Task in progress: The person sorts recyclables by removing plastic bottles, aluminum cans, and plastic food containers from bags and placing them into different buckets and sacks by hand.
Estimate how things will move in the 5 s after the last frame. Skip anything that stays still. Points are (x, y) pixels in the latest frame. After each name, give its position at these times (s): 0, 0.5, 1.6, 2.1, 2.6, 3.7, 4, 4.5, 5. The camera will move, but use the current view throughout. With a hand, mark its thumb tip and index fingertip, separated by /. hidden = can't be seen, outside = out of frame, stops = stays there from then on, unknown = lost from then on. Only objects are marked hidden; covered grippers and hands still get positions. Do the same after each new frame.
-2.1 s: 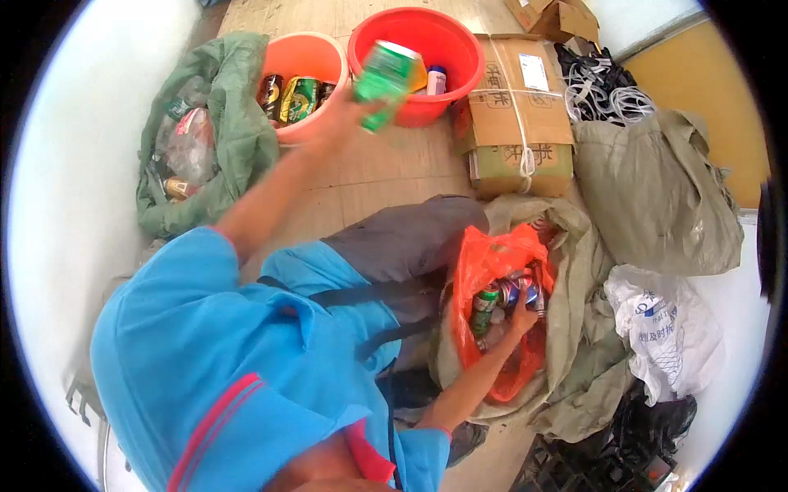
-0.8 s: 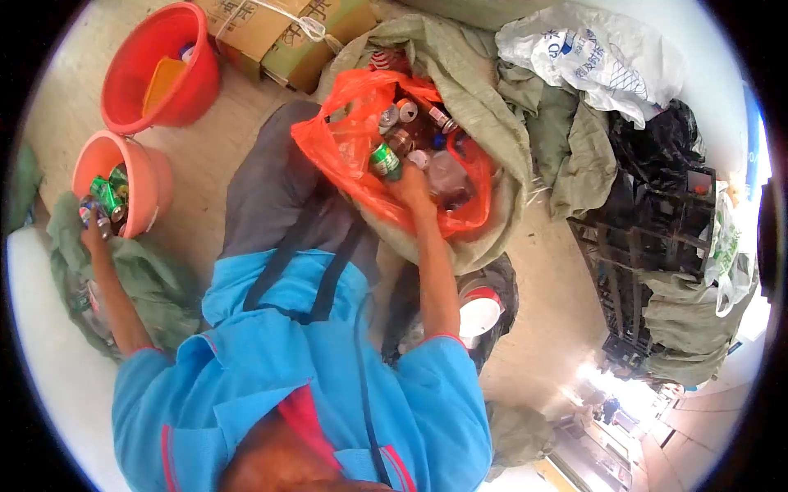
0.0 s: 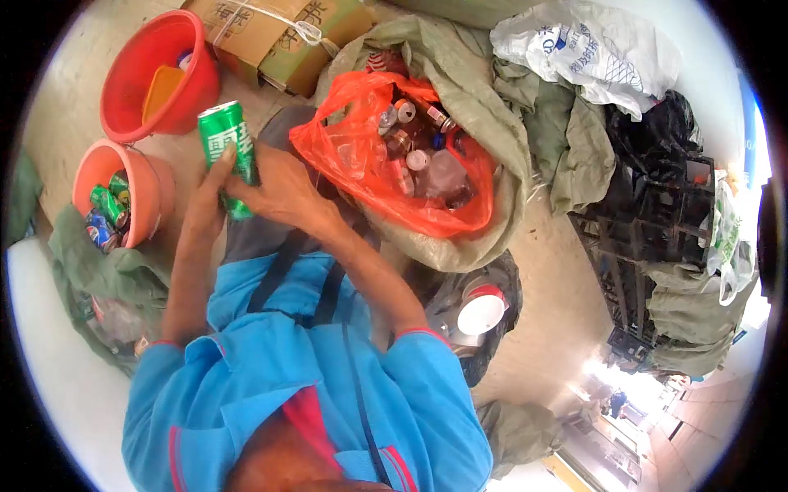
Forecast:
green soda can: (229, 157) (86, 222) (108, 177) stops
tall black and gold can: hidden hidden (348, 116) (96, 204) (109, 207) (113, 222) stops
plastic bottle with brown label: hidden hidden hidden (400, 164) (408, 134) (257, 143) (292, 152) (353, 154) (235, 166)
plastic bottle with green and white label: hidden hidden hidden hidden hidden hidden hidden (430, 150) (298, 148)
left hand: (222, 152)/(231, 143) (78, 222)/(79, 218) (194, 142)/(207, 129) (82, 202)/(93, 191) (115, 210)/(99, 212) (263, 136)/(277, 138) (298, 141)/(307, 140) (358, 149)/(371, 149) (237, 145)/(288, 116)
right hand: (230, 181)/(246, 157) (388, 105)/(391, 93) (378, 157)/(373, 144) (410, 125)/(410, 128) (391, 137)/(405, 147) (365, 127)/(375, 104) (355, 126)/(383, 111) (445, 182)/(439, 177) (313, 177)/(328, 148)

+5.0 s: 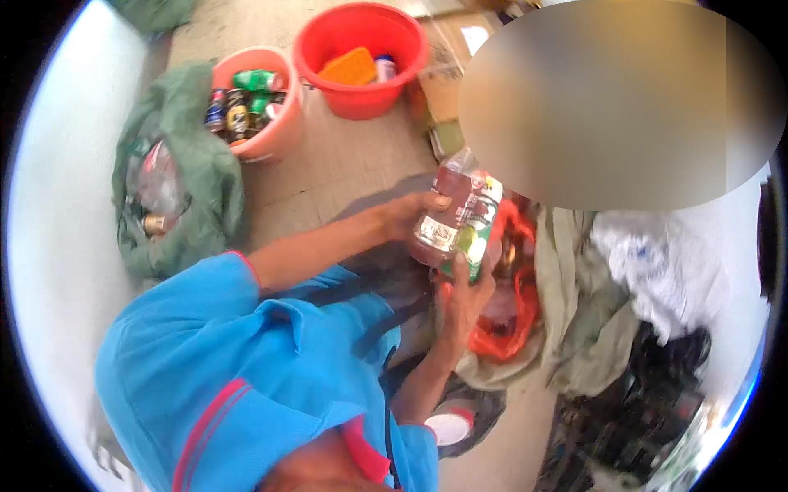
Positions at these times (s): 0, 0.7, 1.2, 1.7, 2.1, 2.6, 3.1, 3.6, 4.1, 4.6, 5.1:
plastic bottle with brown label: (445, 212) (142, 188) (162, 199) hidden hidden hidden hidden hidden hidden hidden hidden
plastic bottle with green and white label: (474, 231) (166, 176) (149, 226) (149, 226) hidden hidden hidden hidden hidden hidden hidden
clear plastic cup: hidden hidden hidden hidden (500, 299) (498, 300) (499, 300) (471, 282) (464, 274) (494, 272) (529, 432)
red plastic bag: (499, 283) (499, 283) (499, 283) (499, 283) (499, 283) (499, 283) (499, 283) (499, 283) (499, 283) (499, 283) (498, 310)
left hand: (443, 192)/(478, 201) (138, 183)/(156, 174) (182, 194)/(160, 201) (202, 193)/(196, 192) (176, 165)/(168, 162) (374, 74)/(382, 59) (474, 265)/(479, 264) (447, 255)/(453, 263) (446, 264)/(446, 258) (471, 270)/(486, 259) (430, 298)/(448, 301)
right hand: (454, 253)/(471, 240) (536, 250)/(528, 244) (519, 272)/(511, 273) (528, 282)/(518, 283) (490, 300)/(492, 302) (490, 300)/(503, 302) (470, 299)/(480, 308) (466, 310)/(469, 306) (460, 293)/(469, 290) (490, 295)/(503, 289) (525, 438)/(520, 435)

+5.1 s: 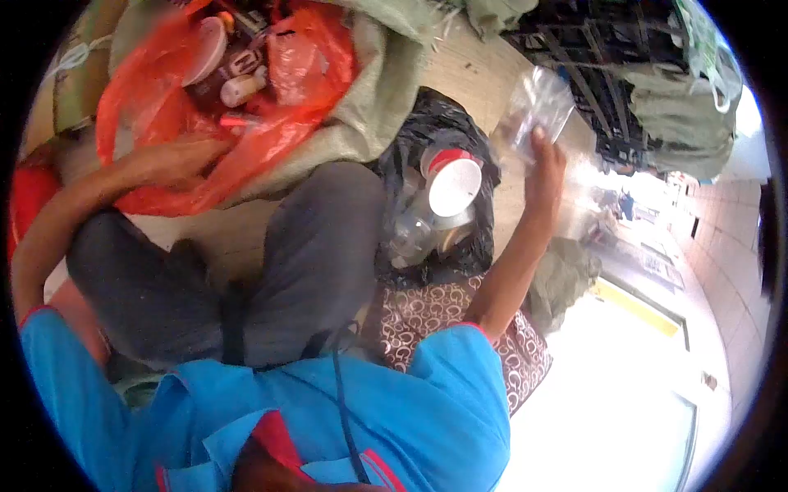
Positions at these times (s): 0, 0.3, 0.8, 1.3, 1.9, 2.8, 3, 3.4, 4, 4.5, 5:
clear plastic cup: (532, 117) (446, 225) (434, 200) hidden hidden hidden hidden hidden hidden hidden hidden
white plastic bowl: (203, 52) (203, 52) (203, 52) (203, 52) (304, 67) (280, 99) (263, 125) (277, 95) (480, 208) (431, 183) hidden
small white plastic bottle: (243, 87) (243, 87) (243, 87) (243, 87) (245, 92) (238, 92) (240, 95) (235, 92) (242, 97) (248, 151) (244, 147)
red plastic bag: (228, 105) (244, 106) (205, 137) (202, 124) (211, 117) stops
left hand: (215, 190)/(237, 153) (228, 185)/(239, 156) (245, 195)/(230, 193) (230, 197)/(229, 183) (225, 120)/(230, 103) (239, 110)/(221, 95) (241, 116)/(223, 90) (240, 114)/(224, 117) (232, 124)/(219, 121) (231, 167)/(233, 141) (229, 165)/(224, 147)
right hand: (537, 135)/(527, 130) (451, 202)/(453, 206) (434, 172)/(446, 177) (217, 68)/(232, 36) (332, 42)/(335, 27) (309, 96)/(311, 78) (287, 119)/(294, 110) (317, 79)/(316, 76) (476, 225)/(478, 228) (463, 158)/(464, 166) (305, 123)/(308, 107)

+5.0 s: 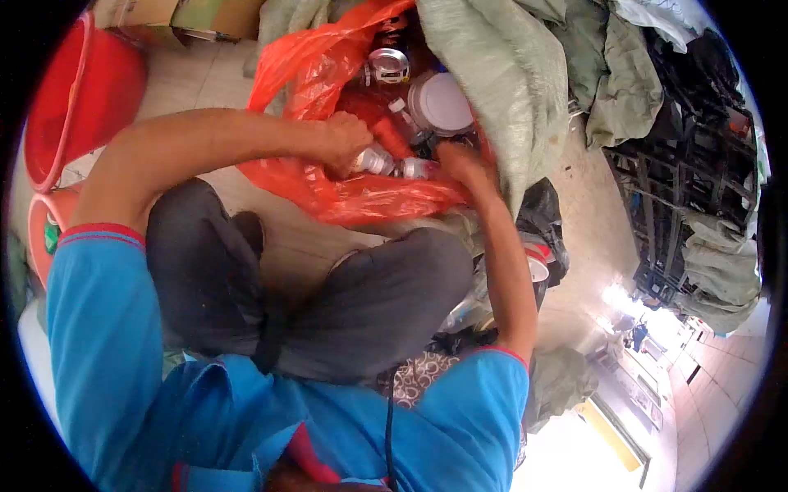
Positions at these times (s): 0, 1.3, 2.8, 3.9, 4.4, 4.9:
pink and silver can: (421, 169) (138, 37) (45, 250) stops
tall black and gold can: (387, 66) (387, 66) hidden (394, 103) (362, 85) (35, 148)
red plastic bag: (363, 121) (363, 121) (363, 121) (350, 88) (354, 95) (354, 95)
left hand: (344, 172)/(345, 151) (338, 123)/(340, 103) (104, 348)/(95, 343) (323, 94)/(320, 77) (368, 95)/(376, 61) unknown
right hand: (430, 169)/(437, 155) (58, 92)/(90, 62) (446, 57)/(454, 46) (387, 127)/(411, 118) (357, 134)/(360, 102) (394, 70)/(389, 62)

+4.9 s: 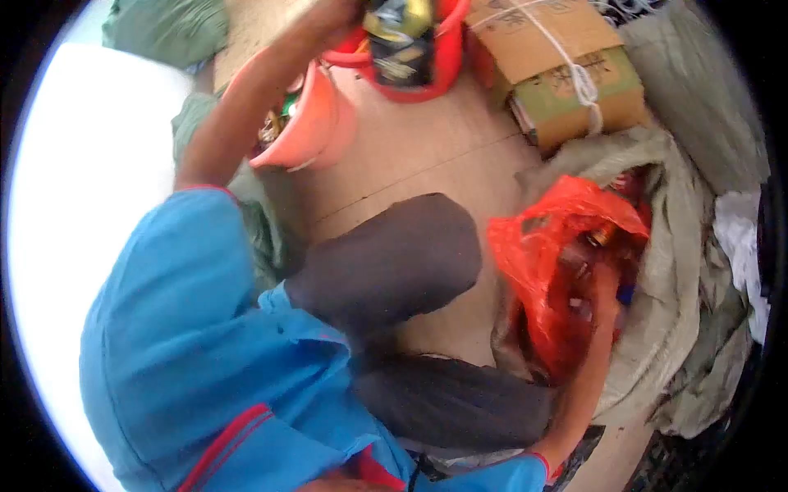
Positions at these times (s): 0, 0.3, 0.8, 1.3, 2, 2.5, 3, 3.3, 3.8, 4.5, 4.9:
tall black and gold can: (400, 37) (160, 108) (204, 215) hidden hidden hidden (225, 222) (225, 222) (225, 222) (214, 225) (164, 196)
clear bottle with black cap: (579, 295) (588, 281) (616, 275) (620, 285) (626, 300) (631, 160) (155, 189) (175, 233) (191, 197) (184, 216) (184, 216)
white plastic bowl: hidden hidden hidden hidden hidden (629, 313) (621, 308) (616, 295) (607, 295) hidden hidden
left hand: outside (166, 89)/(169, 94) (200, 187)/(200, 194) unknown
right hand: (596, 263)/(597, 254) (581, 275)/(598, 246) (612, 303)/(627, 280) unknown

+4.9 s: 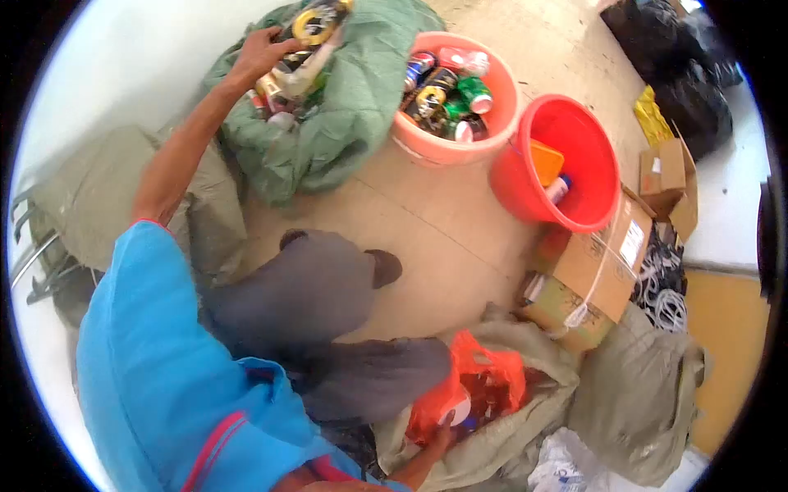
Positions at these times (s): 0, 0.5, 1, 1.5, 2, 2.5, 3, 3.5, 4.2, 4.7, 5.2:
tall black and gold can: (314, 25) (471, 97) (467, 107) (462, 118) stops
white plastic bowl: hidden (455, 407) (464, 427) (479, 401) (453, 479) (305, 474) (337, 472) stops
red plastic bag: (470, 387) (470, 387) (470, 387) (467, 392) (458, 385) (448, 373) (454, 375) (462, 389) (475, 398) (477, 405) (481, 408)
left hand: (304, 44)/(296, 43) (464, 112)/(445, 103) (467, 134)/(467, 118) (482, 375)/(476, 352) (486, 384)/(487, 375) (435, 394)/(443, 383) (446, 400)/(455, 398) (502, 376)/(514, 373) (543, 362)/(546, 359) (550, 372)/(544, 368) (562, 370)/(560, 370)

